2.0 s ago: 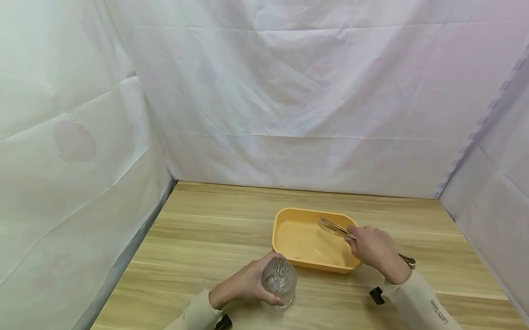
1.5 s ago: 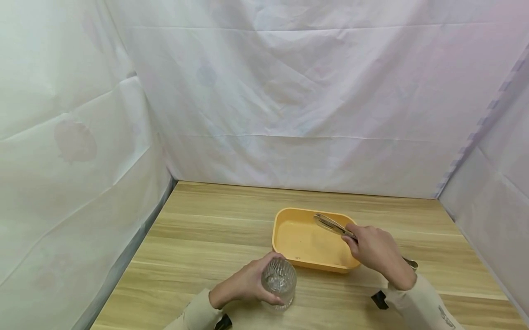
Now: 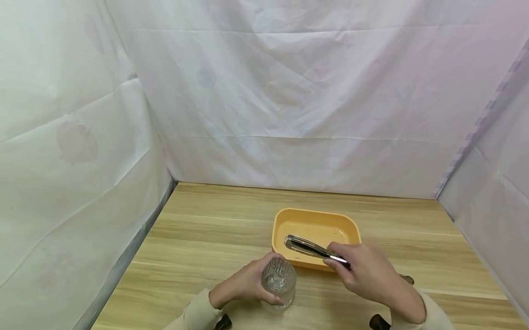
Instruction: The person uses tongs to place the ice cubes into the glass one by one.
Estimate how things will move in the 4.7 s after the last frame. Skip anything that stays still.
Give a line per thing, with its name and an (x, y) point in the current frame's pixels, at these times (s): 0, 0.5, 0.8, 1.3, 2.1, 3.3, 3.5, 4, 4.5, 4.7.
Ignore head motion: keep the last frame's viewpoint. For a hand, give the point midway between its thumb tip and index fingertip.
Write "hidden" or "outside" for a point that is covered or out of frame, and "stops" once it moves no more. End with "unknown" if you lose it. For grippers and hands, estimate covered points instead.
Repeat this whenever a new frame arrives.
metal tongs: (341, 259) (337, 265) (336, 266) (333, 267) (338, 259) (362, 243) stops
clear ice cube: (289, 243) (283, 251) (281, 254) (276, 270) hidden hidden hidden hidden hidden hidden
right hand: (329, 266) (324, 272) (322, 274) (318, 274) (323, 262) (354, 243) stops

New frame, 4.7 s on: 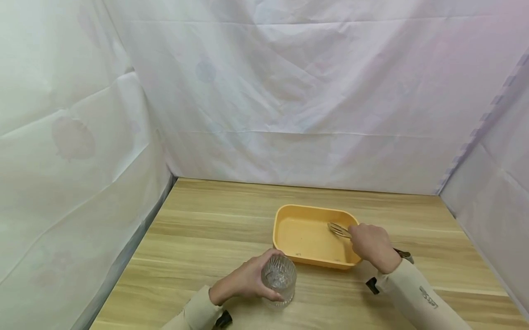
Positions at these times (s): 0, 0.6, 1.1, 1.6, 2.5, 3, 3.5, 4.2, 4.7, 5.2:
metal tongs: (364, 239) (365, 240) (359, 236) (351, 234) (344, 240) (333, 250) (324, 260) (325, 263) (348, 242) (361, 246)
clear ice cube: (335, 227) (335, 227) (325, 219) (314, 213) (301, 218) (287, 231) (277, 250) hidden hidden hidden
right hand: (355, 243) (357, 243) (348, 237) (340, 236) (331, 242) (321, 253) (313, 268) (311, 271) (333, 247) (347, 255)

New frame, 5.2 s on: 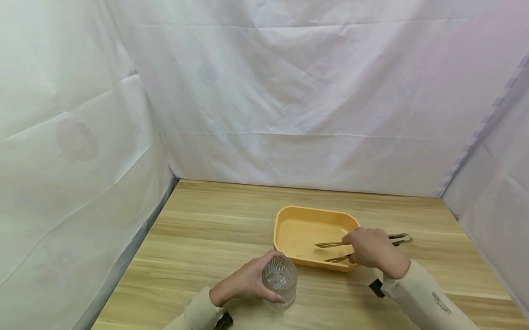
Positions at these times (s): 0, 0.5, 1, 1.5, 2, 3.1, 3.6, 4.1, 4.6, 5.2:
metal tongs: (362, 247) (339, 241) (340, 243) (330, 246) (336, 240) (344, 234) (346, 234) (347, 236) (345, 242) (337, 258)
clear ice cube: (298, 256) (298, 256) (298, 256) (293, 248) (299, 236) (305, 220) (304, 219) (301, 218) (295, 225) (281, 246)
right hand: (347, 256) (330, 251) (330, 253) (321, 255) (327, 248) (336, 239) (336, 238) (333, 237) (329, 244) (317, 262)

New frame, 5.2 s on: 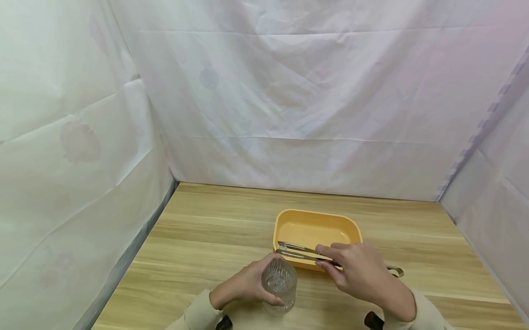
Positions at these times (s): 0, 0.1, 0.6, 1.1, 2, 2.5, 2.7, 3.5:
metal tongs: (335, 259) (334, 259) (333, 263) (335, 261) (370, 241) (382, 246) (384, 248) hidden
left hand: (285, 284) (285, 284) (285, 282) (285, 282) (283, 279) (281, 278) (279, 274) unknown
right hand: (316, 263) (314, 265) (315, 269) (316, 266) (359, 231) (378, 235) (380, 239) unknown

